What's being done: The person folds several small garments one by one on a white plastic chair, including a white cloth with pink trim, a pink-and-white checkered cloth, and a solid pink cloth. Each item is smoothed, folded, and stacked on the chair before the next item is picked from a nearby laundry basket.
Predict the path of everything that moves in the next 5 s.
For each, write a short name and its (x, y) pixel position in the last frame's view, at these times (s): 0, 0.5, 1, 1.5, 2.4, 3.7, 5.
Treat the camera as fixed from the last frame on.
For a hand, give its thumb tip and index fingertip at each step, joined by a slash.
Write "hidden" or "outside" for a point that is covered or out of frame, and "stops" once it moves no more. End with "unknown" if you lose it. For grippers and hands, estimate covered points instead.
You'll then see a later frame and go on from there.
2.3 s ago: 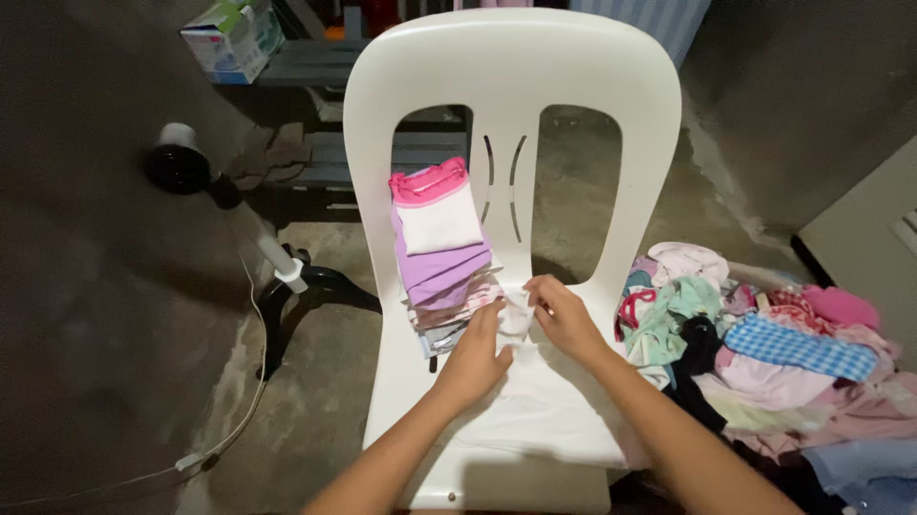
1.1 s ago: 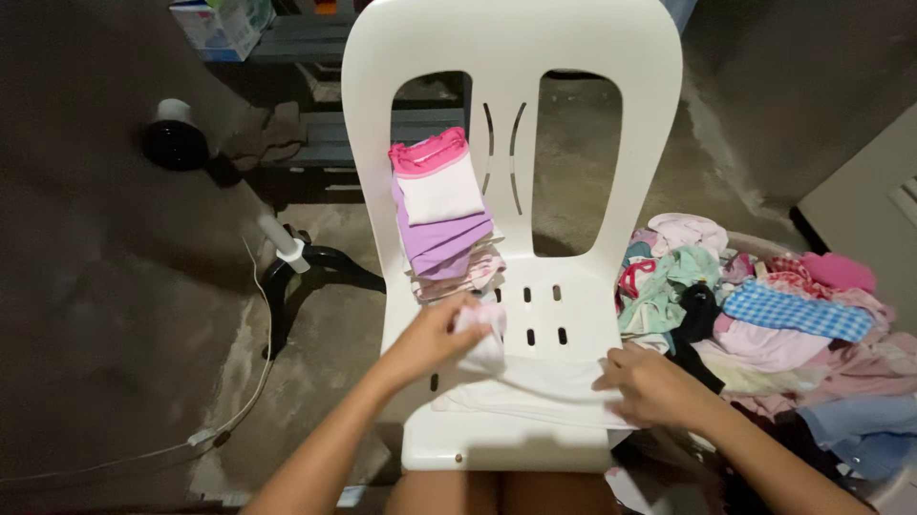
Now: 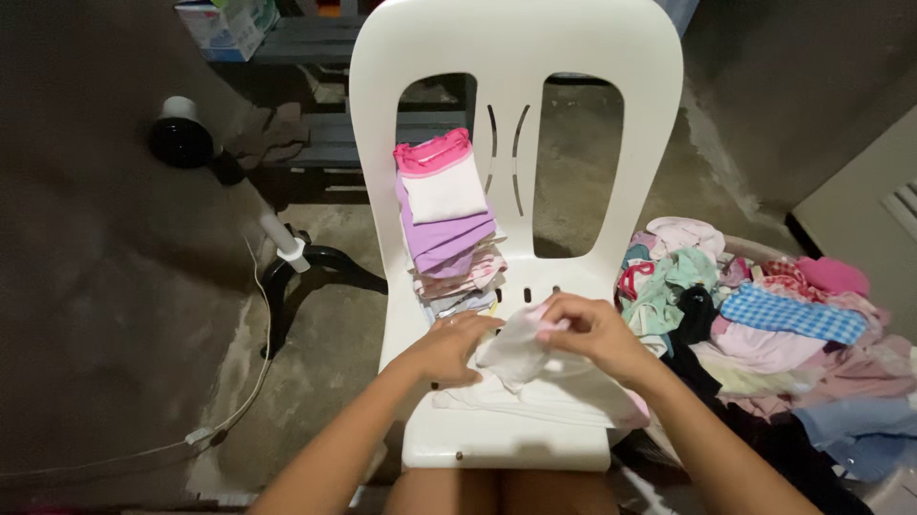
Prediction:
white garment with pink trim: (530, 383) (516, 388) (524, 381) (530, 381) (531, 359) (471, 358) (486, 328)
left hand: (477, 379)/(502, 324) (437, 358)/(442, 354) (453, 350)/(456, 351) (445, 349)/(449, 331) (523, 371)/(489, 328) (473, 363)/(429, 330) (463, 321)/(468, 322)
right hand: (539, 340)/(546, 340) (528, 440)/(551, 419) (608, 373)/(617, 368) (607, 403)/(605, 372) (577, 329)/(601, 319) (501, 375)/(503, 341) (501, 334)/(514, 311)

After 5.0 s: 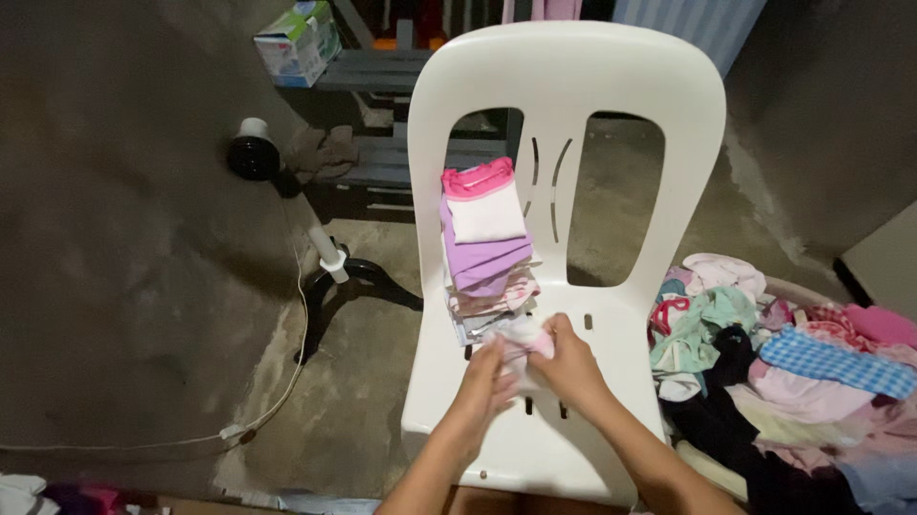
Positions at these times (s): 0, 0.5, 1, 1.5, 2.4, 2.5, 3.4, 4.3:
white garment with pink trim: (519, 349) (533, 320) (488, 180) (487, 186) (483, 201) stops
pink and blue checkered dress: (834, 356) (834, 356) (834, 356) (834, 356) (834, 356) (834, 356) (832, 365) (681, 333)
left hand: (498, 340)/(501, 342) (524, 337)/(488, 283) (476, 185)/(451, 140) (472, 197)/(450, 163) (753, 289)/(749, 264) (798, 324)/(782, 295) (813, 381)/(804, 390) (742, 289)/(740, 291)
right hand: (533, 356)/(547, 334) (554, 333)/(573, 286) (500, 187)/(502, 148) (507, 183)/(503, 156) (737, 281)/(729, 262) (778, 319)/(777, 298) (816, 384)/(821, 386) (712, 337)/(703, 325)

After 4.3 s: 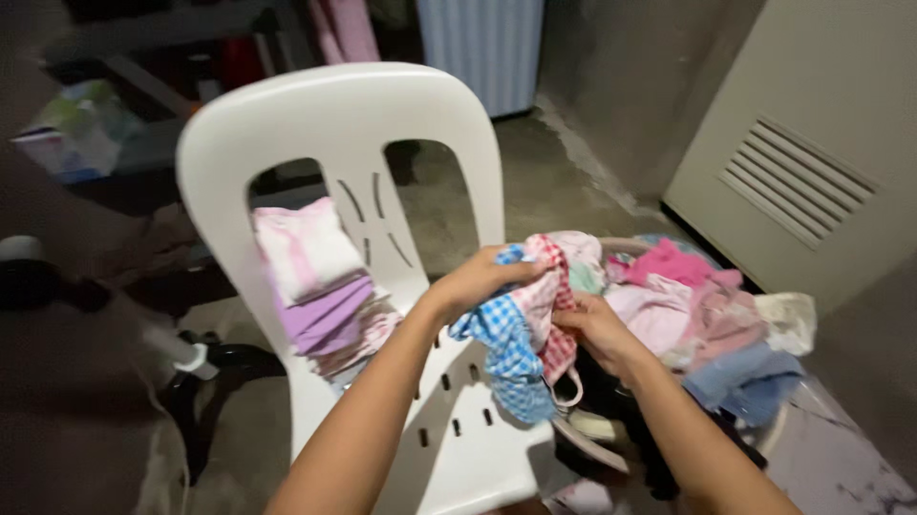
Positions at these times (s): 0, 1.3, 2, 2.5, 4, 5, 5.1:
pink and blue checkered dress: (521, 318) (438, 366) (449, 380) (449, 362) (458, 379) (449, 318) (435, 335)
left hand: (540, 269)/(546, 269) (385, 311)/(413, 299) (420, 343)/(436, 331) (387, 321)/(411, 310) (444, 419)/(424, 413) (355, 291)/(357, 282) (341, 250)/(343, 241)
right hand: (553, 310)/(549, 301) (502, 323)/(496, 323) (499, 331)/(488, 339) (477, 352)/(472, 347) (504, 351)/(488, 351) (550, 245)/(549, 239) (540, 233)/(544, 220)

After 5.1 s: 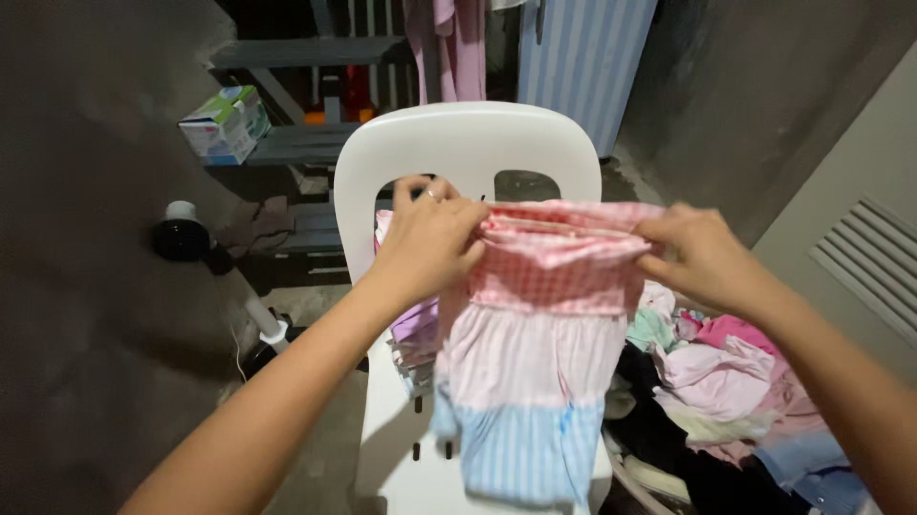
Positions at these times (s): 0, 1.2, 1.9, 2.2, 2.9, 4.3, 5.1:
pink and blue checkered dress: (537, 343) (554, 358) (549, 406) (554, 405) (548, 408) (561, 289) (577, 366)
left hand: (471, 253)/(473, 246) (537, 294)/(530, 229) (512, 414)/(507, 424) (518, 384)/(509, 372) (503, 385)/(505, 372) (462, 211)/(453, 212) (475, 257)/(514, 283)
right hand: (645, 267)/(648, 256) (606, 227)/(597, 238) (597, 400)/(608, 400) (585, 375)/(591, 378) (583, 371)/(574, 367) (701, 207)/(716, 194) (650, 287)/(632, 295)

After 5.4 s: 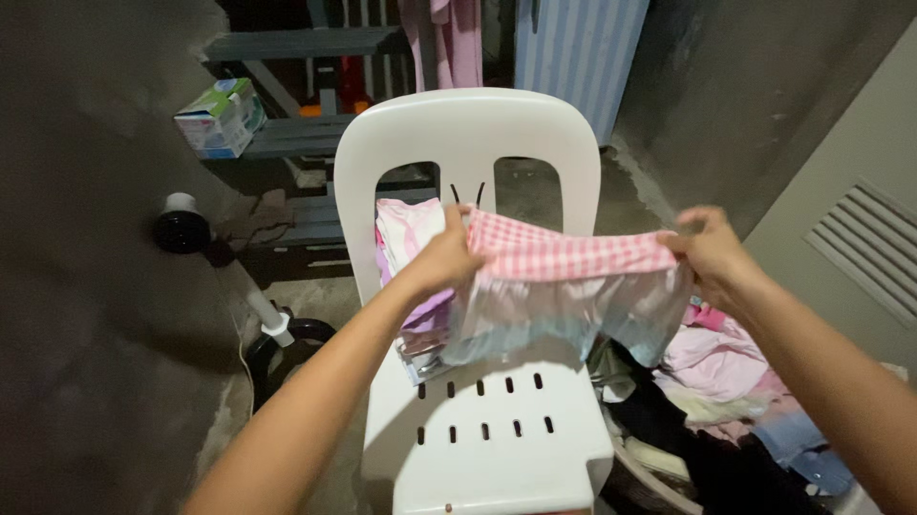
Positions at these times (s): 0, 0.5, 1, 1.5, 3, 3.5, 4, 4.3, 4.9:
pink and blue checkered dress: (569, 289) (559, 272) (622, 265) (564, 317) (539, 411) (522, 388) (521, 384) (518, 357) (442, 188)
left hand: (480, 259)/(457, 217) (483, 223)/(472, 208) (463, 215)/(476, 209) (582, 224)/(594, 220) (523, 477)/(532, 446) (496, 378)/(474, 368) (509, 384)/(502, 374) (499, 347)/(519, 341) (403, 160)/(389, 137)
right hand: (660, 231)/(666, 224) (665, 216)/(664, 191) (844, 231)/(835, 210) (607, 191)/(588, 208) (590, 467)/(569, 433) (533, 361)/(540, 339) (536, 368)/(568, 340) (551, 344)/(522, 350) (468, 203)/(460, 192)

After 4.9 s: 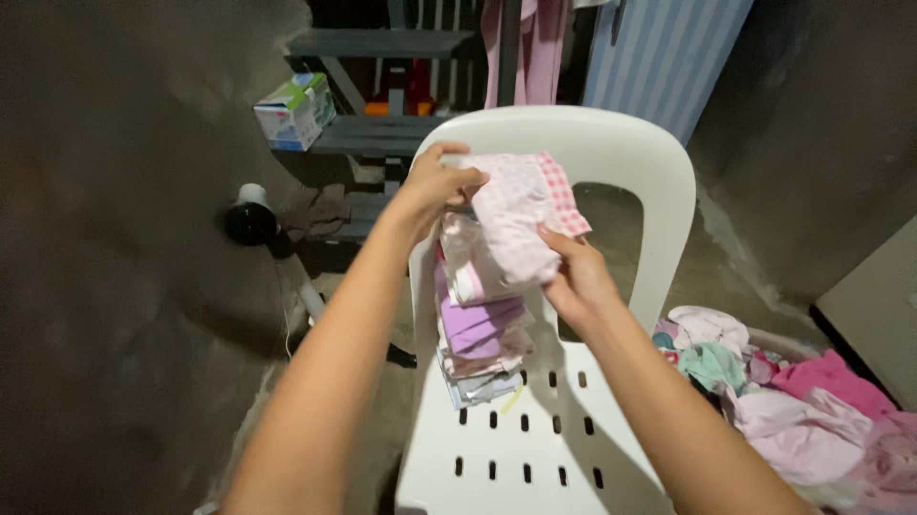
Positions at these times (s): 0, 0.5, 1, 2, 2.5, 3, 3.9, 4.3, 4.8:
pink and blue checkered dress: (519, 212) (487, 252) (484, 264) stops
solid bright pink garment: (834, 383) (834, 383) (834, 383) (834, 383) (834, 383) (843, 386) (709, 363) (611, 352) (581, 393)
left hand: (482, 180)/(469, 154) (510, 224)/(508, 218) (511, 261)/(513, 238) (806, 335)/(796, 321) (804, 374)/(790, 380) (787, 369)/(777, 388) (694, 327)/(703, 328) (596, 312)/(609, 316) (590, 364)/(588, 366)
right hand: (544, 230)/(534, 217) (513, 248)/(517, 228) (519, 259)/(515, 248) (747, 336)/(728, 332) (815, 398)/(822, 392) (804, 407)/(806, 411) (785, 322)/(772, 318) (600, 399)/(637, 350) (605, 362)/(596, 359)

